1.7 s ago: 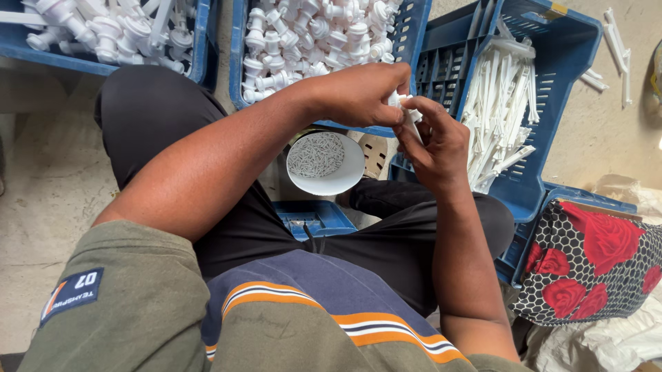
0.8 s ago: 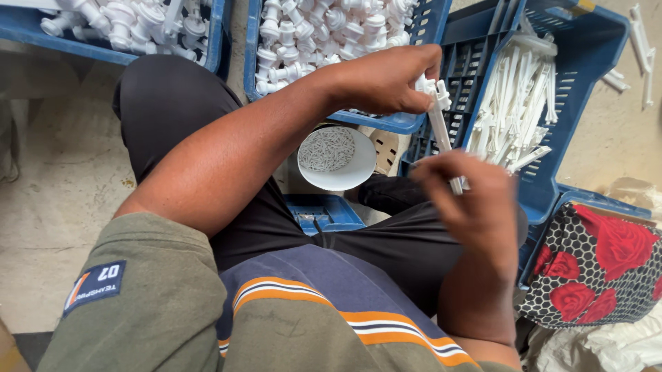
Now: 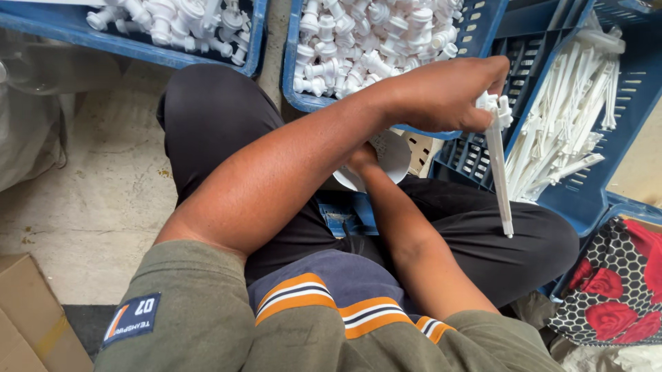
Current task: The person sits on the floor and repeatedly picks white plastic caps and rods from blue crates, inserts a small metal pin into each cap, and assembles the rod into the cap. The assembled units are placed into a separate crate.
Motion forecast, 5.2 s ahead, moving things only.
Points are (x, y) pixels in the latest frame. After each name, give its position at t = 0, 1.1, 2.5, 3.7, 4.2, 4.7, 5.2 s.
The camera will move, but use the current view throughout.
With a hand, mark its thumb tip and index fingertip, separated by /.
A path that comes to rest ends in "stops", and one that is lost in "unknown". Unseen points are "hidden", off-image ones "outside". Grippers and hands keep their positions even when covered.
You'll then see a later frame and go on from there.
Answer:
white plastic cap: (487, 103) (495, 110) (491, 116) (500, 125) (508, 138) (510, 141) (499, 142)
white plastic rod: (499, 168) (519, 192) (537, 153) (551, 164) (576, 151) (585, 151) (584, 154)
small metal pin: hidden hidden (508, 135) hidden (507, 153) (509, 153) hidden
left hand: (485, 122)/(491, 89) (498, 129)/(501, 94) (496, 143)/(490, 104) (488, 142)/(504, 104) (500, 152)/(517, 112) (504, 153)/(532, 113) (482, 152)/(523, 113)
right hand: (331, 150)/(343, 136) (337, 167)/(333, 155) (506, 141)/(523, 152) (533, 172)/(541, 122) (488, 164)/(512, 129) (492, 157)/(516, 133) (488, 158)/(517, 133)

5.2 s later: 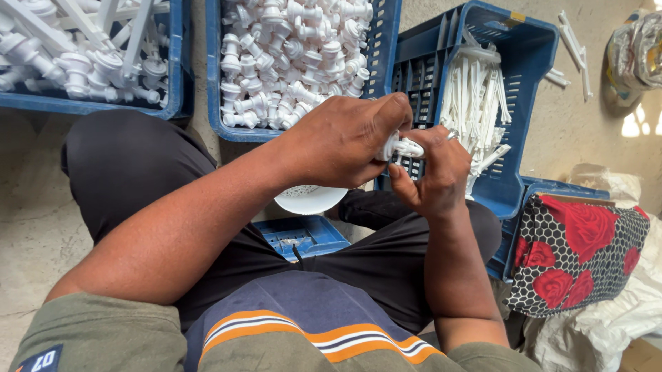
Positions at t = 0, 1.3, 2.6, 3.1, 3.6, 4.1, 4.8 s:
white plastic rod: (414, 149) outside outside stops
white plastic cap: hidden hidden hidden hidden (303, 104) (345, 83) (393, 115)
white plastic rod: hidden hidden hidden (624, 161) (570, 144) (486, 114) (420, 143)
left hand: (382, 158)/(399, 119) (72, 14)/outside (296, 88)/(305, 72) (297, 103)/(302, 87) (296, 118)/(310, 100) (345, 107)/(355, 77) (404, 141)/(407, 104)
right hand: (386, 162)/(406, 136) (431, 129)/(456, 102) (469, 183)/(458, 177) (570, 186)/(611, 156) (551, 146)/(542, 125) (481, 142)/(476, 126) (418, 164)/(421, 140)

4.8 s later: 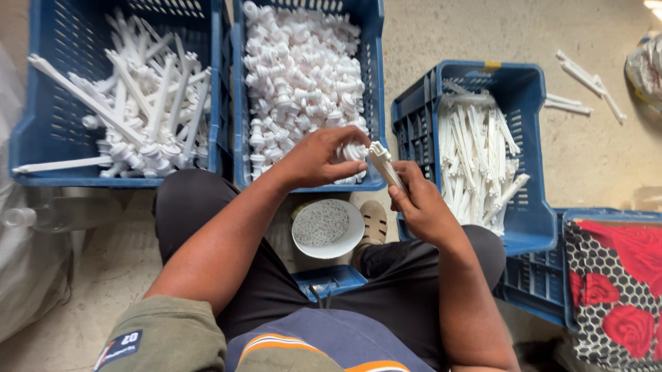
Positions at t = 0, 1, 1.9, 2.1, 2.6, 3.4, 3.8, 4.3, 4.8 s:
white plastic rod: (388, 172) (384, 177) stops
left hand: (364, 168)/(364, 143) (374, 165)/(372, 147) (369, 170)/(366, 151) (367, 173)/(364, 153) (366, 175)/(368, 157) (370, 169)/(368, 154) (366, 175)/(358, 156) (366, 173)/(361, 148) (368, 179)/(359, 155)
right hand: (389, 187)/(390, 169) (377, 185)/(386, 157) (370, 181)/(371, 147) (368, 183)/(367, 151) (367, 183)/(366, 152) (370, 179)/(370, 150) (368, 182)/(366, 153) (369, 181)/(368, 151) (366, 178)/(371, 157)

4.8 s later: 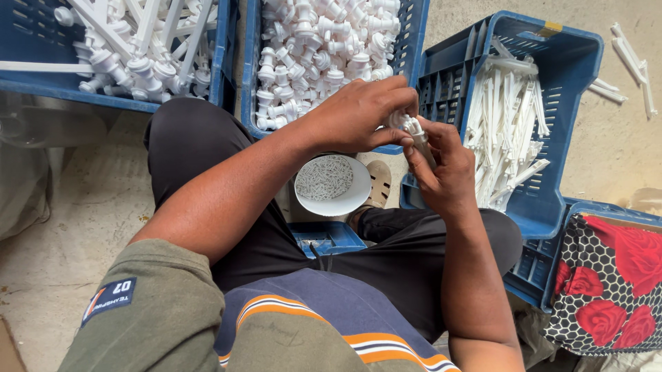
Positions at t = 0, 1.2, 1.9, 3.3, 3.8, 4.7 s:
white plastic cap: (401, 122) (407, 122) (413, 113) (415, 117) (416, 118) (423, 120)
white plastic rod: (425, 151) (421, 135) (437, 168) (433, 160) (427, 131) hidden
left hand: (409, 146)/(405, 115) (413, 139)/(406, 115) (420, 129)/(414, 109) (417, 136)/(417, 106) (414, 136)/(419, 104) (413, 133)/(415, 108)
right hand: (407, 143)/(419, 120) (406, 137)/(416, 120) (330, 182)/(330, 179) (423, 144)/(418, 130) (419, 136)/(418, 129) (421, 136)/(421, 127)

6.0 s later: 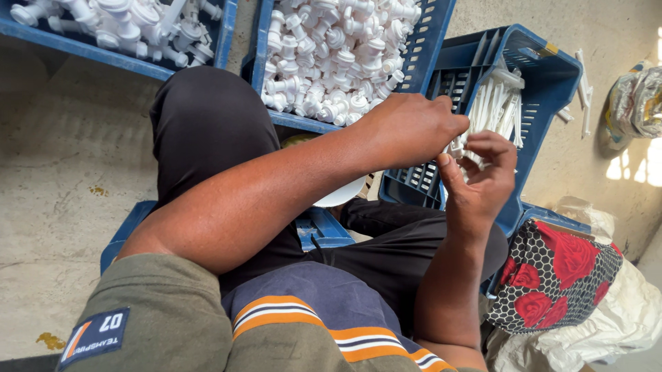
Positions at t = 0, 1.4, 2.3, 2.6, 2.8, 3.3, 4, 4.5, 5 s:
white plastic cap: (455, 143) (445, 152) (400, 45) outside hidden hidden hidden hidden hidden
white plastic rod: (462, 153) (456, 165) (467, 88) outside outside outside outside stops
white plastic rod: hidden hidden hidden hidden hidden hidden (447, 126) (444, 169) (457, 130)
left hand: (443, 145)/(450, 128) (440, 160)/(451, 136) (397, 73)/(413, 33) outside outside outside (426, 49)/(438, 23) (435, 124)/(446, 107) (382, 75)/(377, 61)
right hand: (445, 159)/(468, 150) (438, 162)/(444, 155) (463, 141)/(514, 111) (532, 124)/(533, 117) (506, 135)/(504, 133) (448, 171)/(455, 165) (457, 193)/(466, 157) (443, 155)/(435, 135) (450, 141)/(456, 129)

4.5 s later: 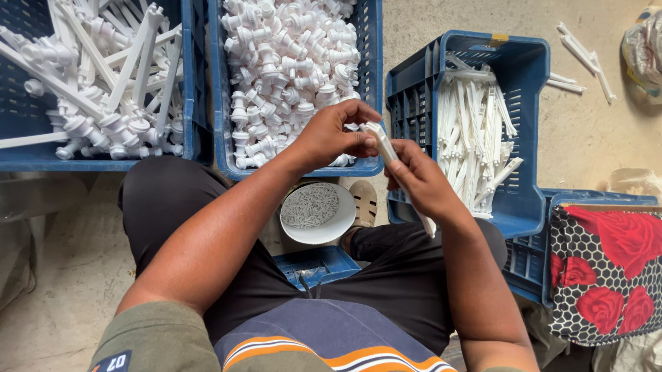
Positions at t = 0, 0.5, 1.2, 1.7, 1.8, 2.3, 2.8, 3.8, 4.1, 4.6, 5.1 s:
white plastic rod: (399, 174) (404, 136) (421, 119) (419, 171) (410, 171) (420, 166) (408, 163) stops
white plastic cap: hidden hidden hidden (369, 124) (376, 126) (383, 129) (375, 136) (377, 146) (380, 151) (380, 154) (381, 148)
left hand: (372, 139)/(377, 122) (332, 113)/(325, 104) (310, 146)/(314, 136) (386, 142)/(379, 110) (394, 140)/(381, 116) (392, 149)/(381, 119) (386, 156)/(390, 128) (396, 164)/(387, 144) (398, 164)/(387, 146) (395, 168)/(385, 148) (398, 164)/(390, 141)
right hand: (390, 162)/(382, 147) (399, 148)/(404, 136) (418, 130)/(420, 121) (414, 139)/(406, 124) (406, 141)/(397, 126) (410, 136)/(407, 118) (403, 161)/(399, 146) (395, 170)/(394, 153) (392, 168)/(389, 159) (390, 170)/(386, 162) (392, 166)/(388, 155)

